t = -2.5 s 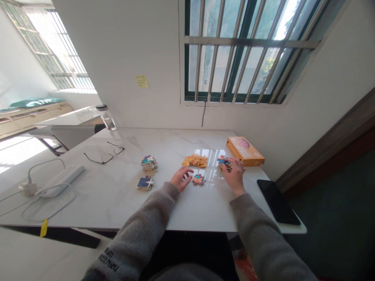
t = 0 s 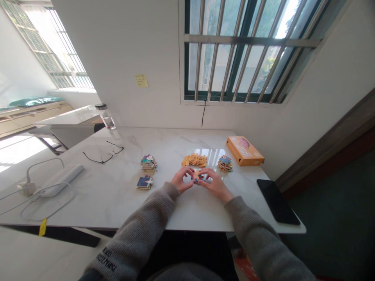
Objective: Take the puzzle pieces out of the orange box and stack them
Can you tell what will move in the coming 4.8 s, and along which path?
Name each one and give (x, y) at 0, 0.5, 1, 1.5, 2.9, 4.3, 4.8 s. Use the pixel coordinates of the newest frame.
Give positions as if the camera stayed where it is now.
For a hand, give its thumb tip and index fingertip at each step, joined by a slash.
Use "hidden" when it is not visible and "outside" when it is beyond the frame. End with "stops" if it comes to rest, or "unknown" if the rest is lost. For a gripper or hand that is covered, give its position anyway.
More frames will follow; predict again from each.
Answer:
pink and teal puzzle piece: (198, 176) (225, 159) (225, 160) (225, 160) (225, 160) hidden hidden
blue and teal puzzle piece: hidden (198, 179) (198, 179) (199, 179) (197, 176) (226, 158) (224, 159)
right hand: (198, 181)/(198, 175) (226, 161)/(227, 159) (225, 161)/(226, 159) (206, 174)/(201, 172) (201, 180)/(198, 176) (228, 161)/(230, 157) (228, 162)/(227, 159)

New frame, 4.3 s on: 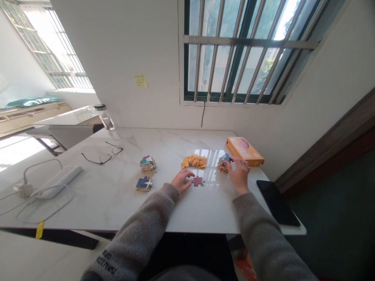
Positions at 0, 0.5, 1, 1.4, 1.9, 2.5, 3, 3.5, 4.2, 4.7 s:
reddish-brown puzzle piece: (198, 181) (198, 181) (198, 182) (198, 182) (198, 177) (214, 162) (226, 160) stops
bunch of orange-backed puzzle pieces: (192, 162) (192, 162) (192, 162) (192, 162) (192, 162) (192, 162) (192, 162) (192, 162) (188, 164) (189, 173)
left hand: (192, 181)/(195, 177) (196, 186)/(195, 178) (195, 187)/(195, 180) (193, 185)/(195, 181) (194, 184)/(194, 177) (191, 180)/(193, 169) (190, 181)/(193, 173) (187, 174)/(188, 169) (185, 175)/(183, 164) (191, 181)/(191, 167)
right hand: (228, 162)/(229, 158) (228, 163)/(227, 160) (205, 178)/(200, 173) (202, 181)/(197, 176) (201, 175)/(201, 174) (215, 168)/(215, 163) (227, 162)/(228, 160) (202, 173)/(197, 168) (191, 163)/(190, 159) (192, 170)/(190, 164)

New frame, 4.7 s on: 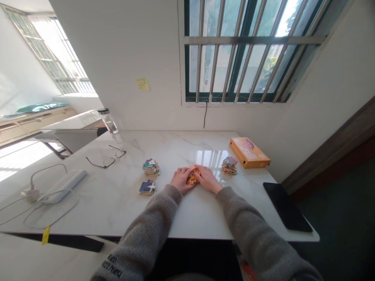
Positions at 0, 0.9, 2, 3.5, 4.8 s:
bunch of orange-backed puzzle pieces: (193, 176) (190, 175) (191, 188) (200, 185) (198, 189)
left hand: (195, 184)/(194, 170) (190, 178)/(191, 170) (187, 190)/(191, 179) (193, 194)/(195, 178) (193, 179)/(192, 176)
right hand: (195, 173)/(193, 166) (199, 175)/(193, 166) (201, 174)/(194, 172) (207, 191)/(206, 178) (197, 189)/(195, 174)

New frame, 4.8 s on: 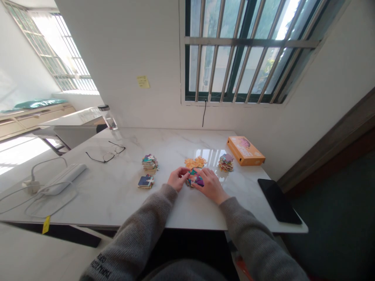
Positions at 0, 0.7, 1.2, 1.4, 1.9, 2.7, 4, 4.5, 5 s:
teal and coral puzzle piece: (195, 174) (198, 174) (229, 159) (228, 159) stops
purple puzzle piece: hidden hidden (201, 182) (201, 182) (199, 181) (196, 181) (146, 157) stops
left hand: (191, 173)/(190, 171) (189, 171)/(186, 165) (191, 175)/(190, 171) (191, 175)/(191, 172) (190, 179)/(193, 177) (192, 185)/(196, 179) (144, 161)/(144, 155) (145, 162)/(145, 153) (174, 170)/(178, 168)
right hand: (194, 183)/(193, 169) (199, 179)/(197, 172) (229, 158)/(230, 156) (228, 159)/(228, 157) (204, 180)/(200, 176) (201, 186)/(197, 179) (205, 178)/(200, 170) (206, 178)/(201, 171) (205, 186)/(198, 178)

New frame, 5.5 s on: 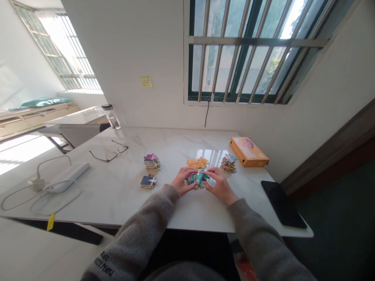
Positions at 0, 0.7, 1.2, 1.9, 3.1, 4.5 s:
turquoise puzzle piece: (201, 177) (199, 176) (198, 179) (231, 157) stops
left hand: (197, 184)/(198, 173) (193, 179)/(194, 175) (193, 179)/(191, 177) (191, 179)/(194, 173) (192, 181)/(195, 180) (194, 188)/(198, 183)
right hand: (206, 181)/(202, 173) (201, 182)/(199, 173) (203, 183)/(201, 175) (233, 159)/(235, 156) (201, 189)/(196, 179) (203, 176)/(200, 169)

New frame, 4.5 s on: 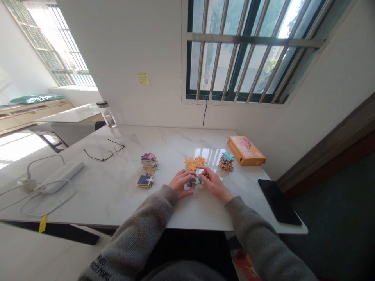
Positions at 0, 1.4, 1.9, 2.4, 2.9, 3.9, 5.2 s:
white and green patterned puzzle piece: (197, 179) (147, 154) (148, 157) (148, 157) (148, 157) (148, 157) hidden
teal multicolored puzzle piece: hidden (193, 181) (193, 181) (193, 180) (195, 178) (196, 176) (147, 156)
left hand: (192, 187)/(197, 182) (142, 160)/(143, 156) (141, 160)/(144, 155) (186, 181)/(188, 176) (191, 181)/(195, 175) (191, 185)/(194, 181) (142, 161)/(143, 157)
right hand: (201, 175)/(198, 168) (204, 178)/(200, 170) (204, 178)/(199, 170) (199, 185)/(194, 176) (200, 181)/(193, 173) (201, 176)/(200, 171) (202, 177)/(198, 171)

